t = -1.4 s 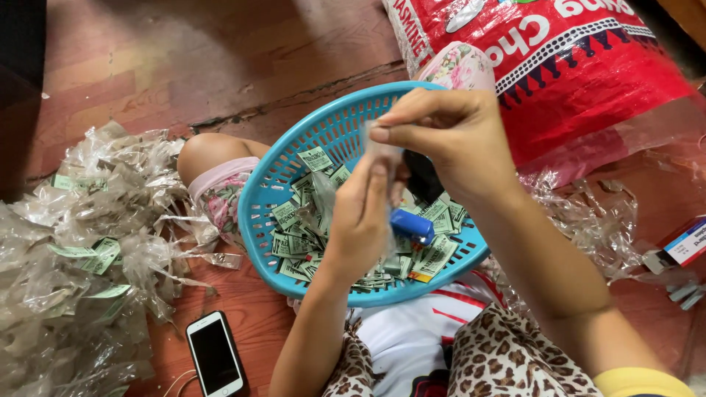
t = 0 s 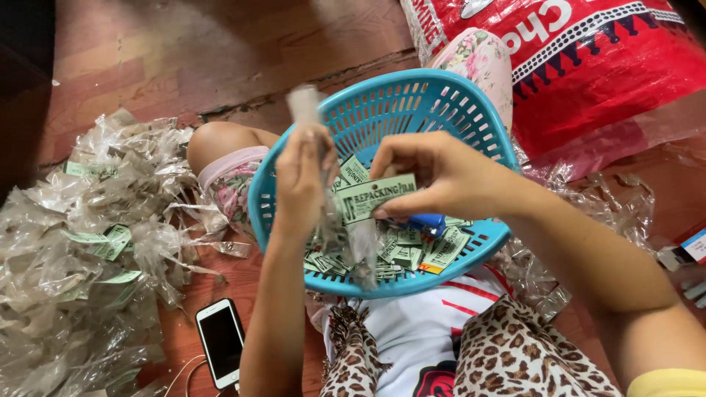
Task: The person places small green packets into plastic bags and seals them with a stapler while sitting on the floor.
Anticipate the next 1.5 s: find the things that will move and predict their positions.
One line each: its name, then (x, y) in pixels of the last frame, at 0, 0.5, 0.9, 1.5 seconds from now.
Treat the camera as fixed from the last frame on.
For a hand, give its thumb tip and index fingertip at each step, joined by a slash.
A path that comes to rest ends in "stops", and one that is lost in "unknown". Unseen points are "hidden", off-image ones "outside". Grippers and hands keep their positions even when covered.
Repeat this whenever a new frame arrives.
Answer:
small clear plastic bag: (320, 171) (365, 206) (356, 222) (338, 219)
green label card with attached bag: (375, 198) (371, 161) (374, 154) (318, 165)
left hand: (308, 134)/(332, 141) (375, 187)/(379, 194) (367, 195)/(372, 205) (328, 175)/(343, 172)
right hand: (381, 211)/(371, 189) (378, 171)/(403, 165) (378, 161)/(413, 130) (376, 166)/(373, 121)

